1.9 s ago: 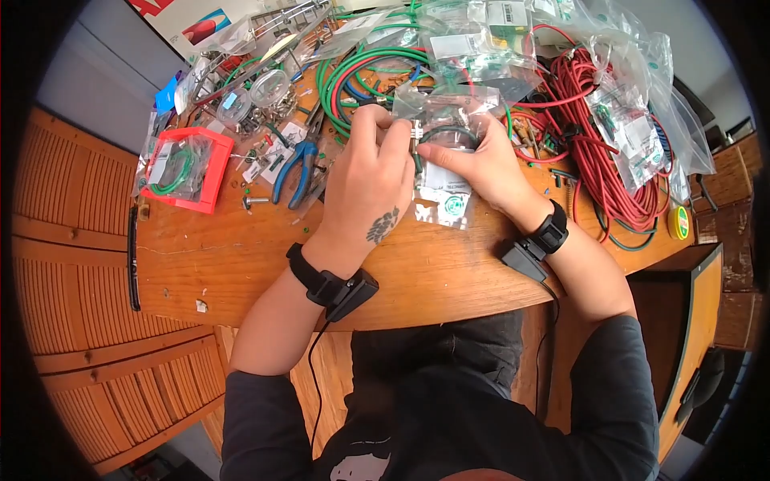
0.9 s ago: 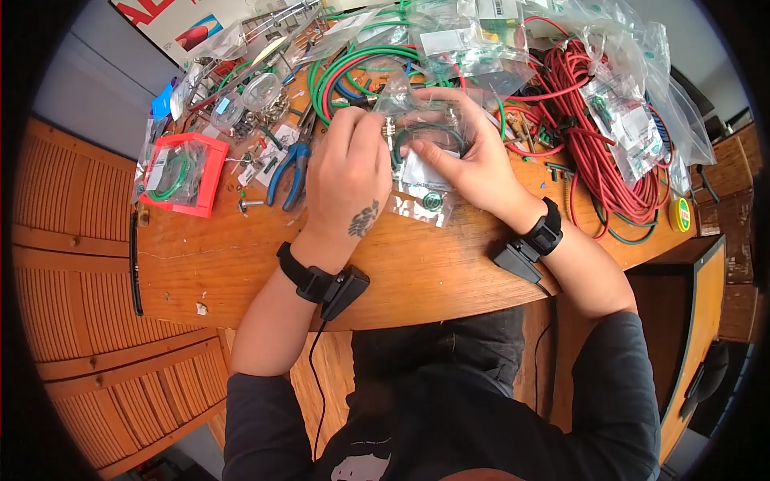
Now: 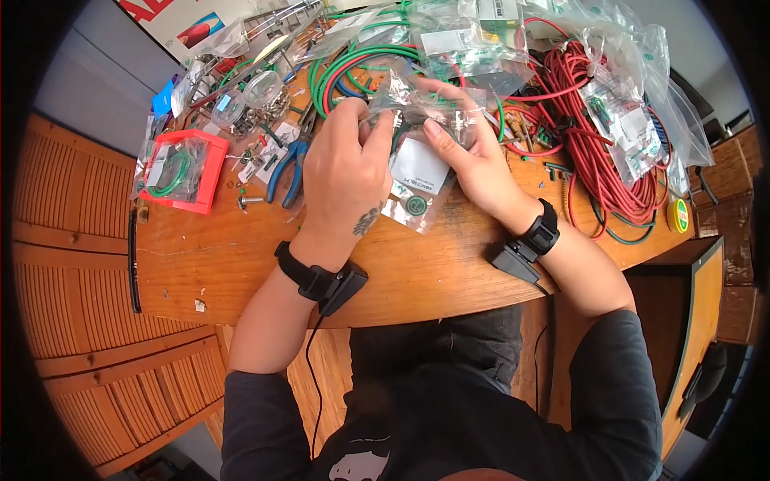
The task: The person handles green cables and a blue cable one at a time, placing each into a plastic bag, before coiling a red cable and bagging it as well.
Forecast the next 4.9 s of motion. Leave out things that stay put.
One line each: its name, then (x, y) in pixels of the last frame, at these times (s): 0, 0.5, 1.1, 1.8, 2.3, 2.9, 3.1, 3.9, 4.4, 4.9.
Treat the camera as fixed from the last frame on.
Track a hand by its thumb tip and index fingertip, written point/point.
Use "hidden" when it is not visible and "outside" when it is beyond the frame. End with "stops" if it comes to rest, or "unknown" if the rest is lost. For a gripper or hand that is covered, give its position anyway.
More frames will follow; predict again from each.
clear plastic bag with white label: (421, 150) (427, 145) (395, 146) (165, 169) (174, 166) (165, 168) stops
dark coiled cable: (423, 130) (425, 137) (398, 131) (171, 167) (180, 164) (171, 165) (171, 165) hidden hidden hidden
green cable with metal connectors: (360, 81) (360, 81) (360, 81) (360, 81) (360, 81) (387, 96) (387, 95) (341, 86) (386, 61) (415, 71)
left hand: (367, 137)/(387, 113) (391, 126)/(380, 100) (376, 120)/(378, 119) (140, 170)/(144, 172) (135, 164)/(126, 179) (351, 121)/(338, 121) (346, 123)/(336, 122) (238, 108)/(219, 88) (326, 103)/(323, 99) (383, 131)/(388, 101)
right hand: (427, 127)/(419, 88) (459, 94)/(435, 68) (429, 126)/(405, 102) (432, 134)/(404, 109) (483, 88)/(464, 69) (448, 125)/(454, 119) (451, 128)/(453, 118) (440, 108)/(462, 77) (441, 107)/(435, 79) (434, 113)/(420, 120)

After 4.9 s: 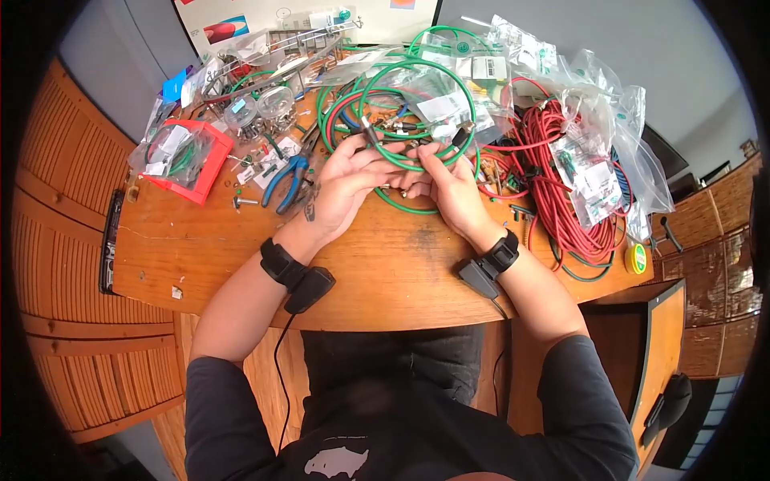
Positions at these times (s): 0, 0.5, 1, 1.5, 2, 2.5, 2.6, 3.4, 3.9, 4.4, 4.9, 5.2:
green cable with metal connectors: (416, 115) (405, 115) (384, 157) (396, 195) (373, 175) (406, 193) (405, 193) (366, 125) (386, 133) (405, 175) (407, 185) (416, 193)
left hand: (381, 160)/(387, 136) (343, 141)/(343, 135) (337, 129)/(343, 113) (392, 190)/(406, 181) (363, 149)/(369, 141) (393, 190)/(401, 172) (392, 190)/(401, 170) (359, 142)/(371, 145) (357, 144)/(365, 139) (373, 165)/(372, 141) (375, 184)/(409, 152) (393, 200)/(430, 170)
right hand: (423, 151)/(410, 156) (412, 161)/(394, 161) (447, 136)/(428, 123) (414, 166)/(397, 176) (427, 153)/(403, 135) (430, 152)/(414, 146) (428, 153)/(411, 145) (399, 185)/(392, 151) (436, 143)/(428, 140) (429, 145)/(416, 143) (430, 143)/(406, 160) (419, 159)/(417, 170)

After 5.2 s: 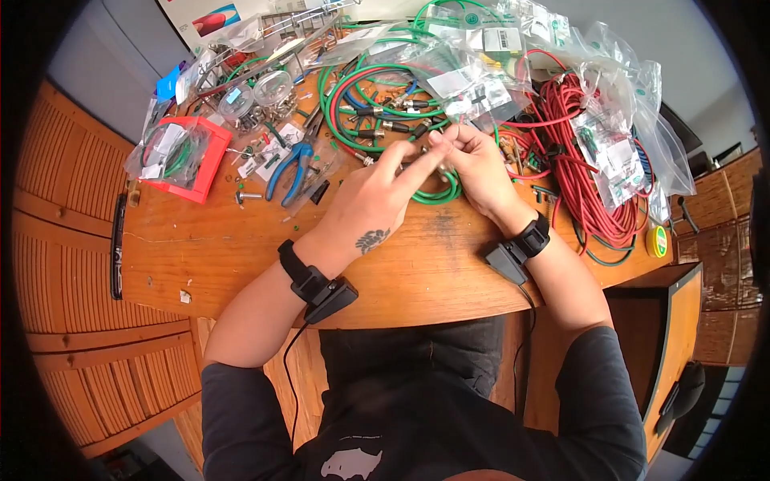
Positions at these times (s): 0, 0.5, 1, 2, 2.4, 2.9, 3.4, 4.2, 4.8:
green cable with metal connectors: (433, 178) (413, 173) (419, 173) (387, 120) (399, 121) (383, 109) (354, 93) (403, 141) (413, 168)
clear plastic bag with white label: (470, 93) (470, 93) (470, 93) (471, 91) (455, 75) (445, 66) (452, 128) (426, 173) (430, 181)
left hand: (408, 186)/(448, 152) (391, 166)/(403, 128) (407, 165)/(411, 131) (378, 129)/(374, 127) (385, 137)/(382, 126) (373, 128)/(368, 119) (348, 113)/(346, 101) (392, 155)/(379, 128) (399, 165)/(391, 147)
right hand: (434, 139)/(432, 152) (412, 169)/(403, 132) (421, 160)/(413, 147) (471, 114)/(469, 96) (479, 107)/(476, 89) (484, 98)/(481, 76) (497, 99)/(491, 81) (450, 133)/(446, 122) (448, 133)/(443, 118)

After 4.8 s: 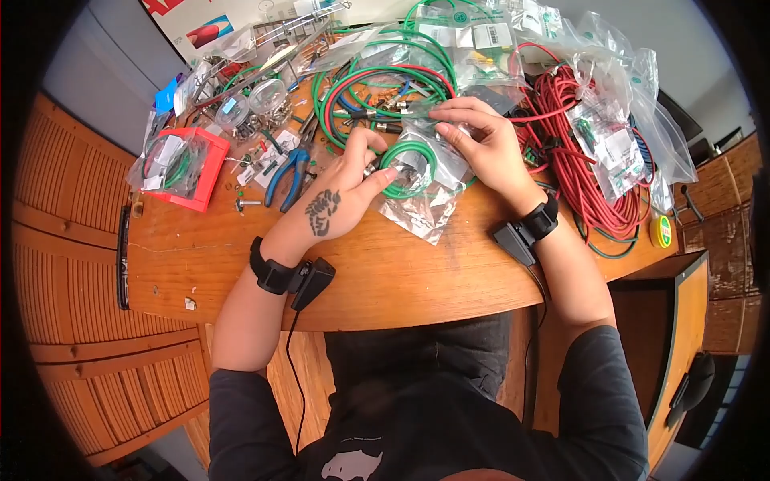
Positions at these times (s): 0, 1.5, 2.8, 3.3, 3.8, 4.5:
green cable with metal connectors: (407, 168) (410, 211) (422, 179) (425, 186) (426, 172) (430, 170)
clear plastic bag with white label: (423, 180) (416, 196) (420, 174) (421, 177) (423, 167) (419, 157)
left hand: (391, 165)/(383, 148) (401, 193)/(417, 181) (393, 165)/(396, 146) (394, 166)/(388, 147) (382, 160)/(388, 147) (392, 154)/(394, 138)
right hand: (440, 132)/(435, 117) (425, 142)/(414, 128) (405, 167)/(405, 131) (413, 165)/(407, 128) (412, 155)/(418, 125) (422, 140)/(424, 115)

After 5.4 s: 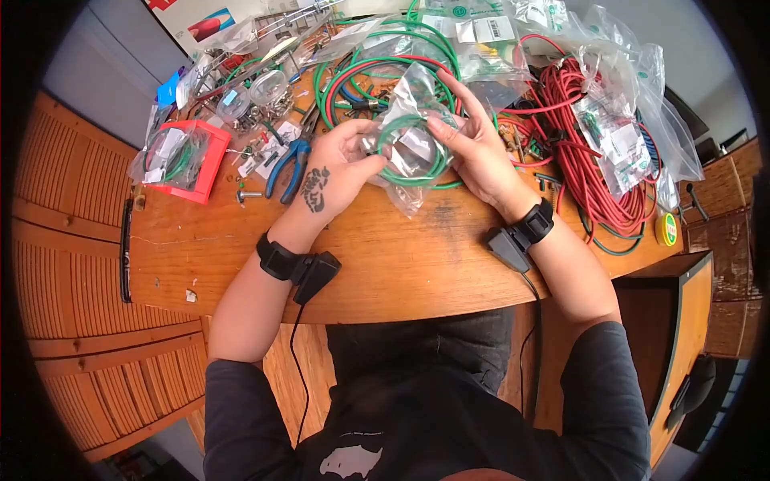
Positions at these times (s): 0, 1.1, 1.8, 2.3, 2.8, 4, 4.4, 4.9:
green cable with metal connectors: (411, 150) (399, 137) (154, 105) (161, 151) stops
clear plastic bag with white label: (411, 141) (400, 137) (148, 100) (162, 157) stops
green cable with metal connectors: (386, 84) (386, 84) (386, 84) (386, 84) (391, 98) (371, 64) (403, 86) (428, 75)
left hand: (388, 159)/(385, 129) (358, 128)/(367, 131) (133, 92)/(130, 86) (128, 136)/(119, 142) (192, 106)/(189, 99) (326, 90)/(322, 88) (386, 128)/(387, 122) (365, 123)/(389, 98)
right hand: (433, 125)/(438, 78) (429, 132)/(439, 73) (433, 137)/(425, 90) (438, 133)/(426, 92) (478, 99)/(466, 82) (456, 108)/(448, 78) (465, 119)/(436, 87) (458, 111)/(444, 99)

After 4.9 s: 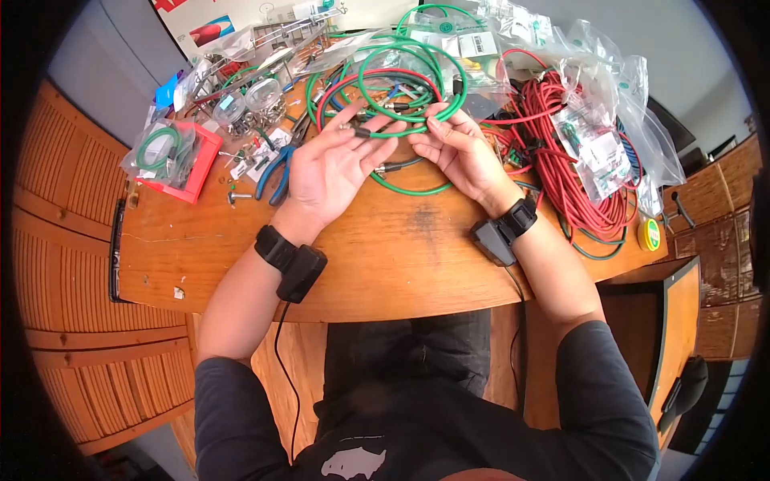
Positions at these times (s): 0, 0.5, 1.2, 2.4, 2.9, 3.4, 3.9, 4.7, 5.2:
green cable with metal connectors: (413, 87) (412, 87) (377, 135) (394, 171) (397, 150) (385, 130) (386, 132) (393, 130) (387, 125)
left hand: (350, 129)/(374, 107) (359, 126)/(372, 116) (306, 99)/(307, 86) (381, 143)/(371, 138) (364, 167)/(367, 148) (360, 138)/(352, 142) (358, 142)/(360, 133) (381, 140)/(377, 130) (369, 129)/(363, 125)
right hand: (438, 120)/(425, 108) (439, 113)/(423, 119) (442, 104)/(419, 107) (401, 160)/(382, 136) (423, 126)/(420, 113) (422, 128)/(428, 120) (419, 134)/(418, 132) stops

